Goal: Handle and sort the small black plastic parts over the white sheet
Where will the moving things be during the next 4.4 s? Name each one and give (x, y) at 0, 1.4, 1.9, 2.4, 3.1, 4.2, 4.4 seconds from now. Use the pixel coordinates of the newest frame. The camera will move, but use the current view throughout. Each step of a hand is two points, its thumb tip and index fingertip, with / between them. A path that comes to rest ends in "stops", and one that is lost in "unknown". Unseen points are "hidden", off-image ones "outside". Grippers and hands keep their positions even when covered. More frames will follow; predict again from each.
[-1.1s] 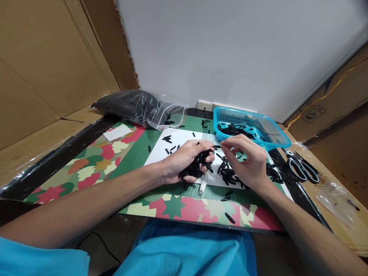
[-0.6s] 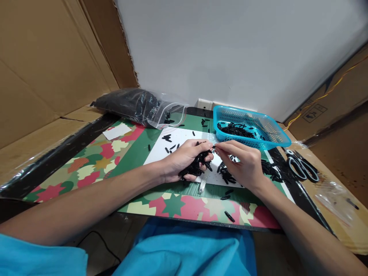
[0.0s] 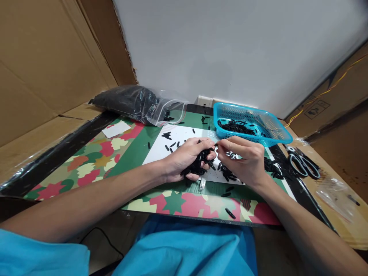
left hand: (220, 141)/(211, 150) (224, 146)/(211, 152) (223, 145)/(209, 150) (225, 149)/(209, 155) (224, 149)/(210, 155) (219, 144)/(208, 154) (222, 144)/(209, 153)

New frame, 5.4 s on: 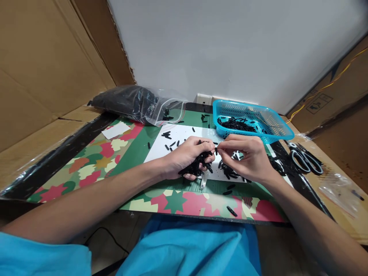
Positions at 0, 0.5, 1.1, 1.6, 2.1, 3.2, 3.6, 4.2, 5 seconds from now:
small black plastic part: (216, 151) (220, 144) (219, 142) (212, 145) (214, 141) (215, 139) (215, 139) (214, 139) hidden
left hand: (224, 148)/(210, 154) (222, 142)/(208, 150) (218, 139)/(207, 150) (217, 141)/(211, 150) (216, 136)/(208, 148) (214, 133)/(206, 148) (213, 134)/(206, 148) (213, 133)/(205, 149) (216, 138)/(208, 149)
right hand: (221, 151)/(218, 158) (225, 143)/(226, 147) (225, 142)/(223, 146) (216, 147)/(216, 146) (219, 143)/(217, 144) (216, 144)/(219, 143) (216, 143)/(218, 143) (217, 142)/(216, 144) (248, 118)/(251, 121)

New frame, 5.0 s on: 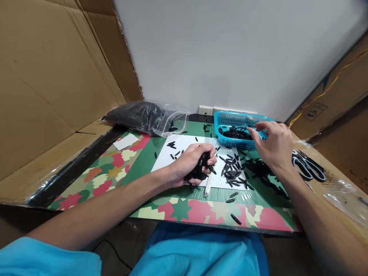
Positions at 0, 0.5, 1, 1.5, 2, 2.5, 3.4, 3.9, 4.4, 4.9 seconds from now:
small black plastic part: hidden (211, 155) (217, 150) (218, 149) (219, 149) (220, 149) (217, 149) stops
right hand: (248, 128)/(251, 130) (214, 156)/(212, 157) (220, 149)/(220, 153) (222, 147)/(223, 152) (222, 146)/(223, 153) (220, 147)/(223, 154) (220, 151)/(221, 154) stops

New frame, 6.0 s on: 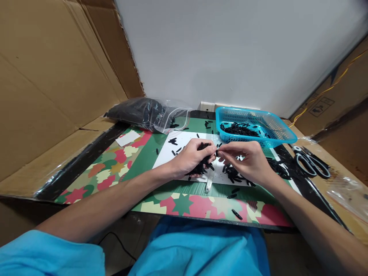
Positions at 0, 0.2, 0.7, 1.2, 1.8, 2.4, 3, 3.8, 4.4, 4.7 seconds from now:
small black plastic part: (217, 153) (216, 154) (219, 150) (217, 149) (217, 152) (219, 148) (218, 147) (219, 150) (221, 145) (219, 143)
left hand: (223, 149)/(213, 158) (221, 150)/(213, 161) (224, 146)/(214, 157) (222, 143)/(212, 153) (221, 146)/(214, 159) (224, 143)/(215, 155) (223, 144)/(214, 157) (220, 149)/(215, 161) (218, 141)/(213, 153) (219, 140)/(211, 150)
right hand: (220, 154)/(216, 156) (220, 155)/(216, 161) (221, 151)/(222, 162) (219, 148)/(218, 153) (219, 152)/(214, 160) (222, 146)/(220, 154) (221, 149)/(221, 157) (220, 152)/(221, 164) (224, 145)/(227, 156) (223, 144)/(220, 149)

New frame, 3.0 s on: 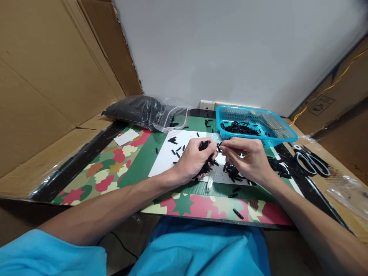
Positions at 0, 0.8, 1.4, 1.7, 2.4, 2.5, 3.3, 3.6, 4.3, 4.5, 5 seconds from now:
handful of small black plastic parts: (205, 163) (206, 163) (204, 160) (203, 160) (201, 163) (201, 163) (200, 165) (185, 143) (192, 158) (198, 162) (197, 160)
small black plastic part: hidden hidden hidden hidden hidden hidden (186, 193) (185, 192) (215, 143) (221, 142) (219, 140)
left hand: (224, 144)/(215, 156) (221, 148)/(216, 160) (219, 140)/(213, 152) (220, 139)/(212, 149) (219, 141)/(212, 150) (223, 144)/(213, 153) (227, 150)/(214, 156) (199, 123)/(192, 128) (217, 138)/(208, 147) (223, 143)/(212, 153) (220, 140)/(210, 150)
right hand: (222, 148)/(222, 157) (221, 151)/(222, 163) (225, 144)/(228, 155) (223, 144)/(221, 148) (249, 125)/(247, 119) (246, 126)/(241, 119) (223, 143)/(223, 150) (187, 200)/(196, 195) (224, 143)/(224, 143) (224, 147)/(223, 145) (222, 144)/(221, 144)

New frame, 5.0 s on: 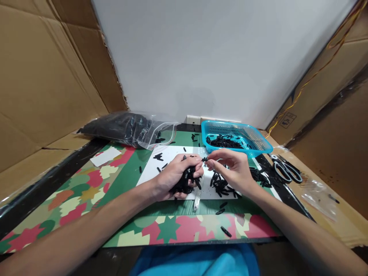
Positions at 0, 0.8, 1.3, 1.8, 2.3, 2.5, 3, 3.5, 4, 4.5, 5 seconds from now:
handful of small black plastic parts: (185, 180) (182, 183) (182, 181) (185, 182) (185, 182) (185, 182) (185, 183) (185, 182) (184, 179) (177, 166) (178, 167)
small black plastic part: (205, 159) (202, 162) (203, 161) (204, 161) (204, 162) (204, 162) (204, 162) (204, 162) (220, 146) hidden hidden
left hand: (207, 158)/(198, 168) (204, 158)/(197, 169) (205, 157)/(196, 168) (206, 159)/(198, 171) (206, 160)/(198, 171) (206, 160)/(197, 171) (206, 160)/(198, 171) (205, 160)/(198, 170) (203, 158)/(195, 169) (191, 147)/(186, 154) (194, 149)/(187, 156)
right hand: (209, 162)/(209, 162) (210, 163)/(208, 166) (211, 163)/(208, 165) (211, 164)/(208, 166) (210, 165)/(208, 166) (210, 165)/(209, 166) (210, 165)/(209, 165) (210, 165)/(209, 165) (224, 147)/(223, 148) (194, 205)/(191, 210) (194, 205)/(197, 208)

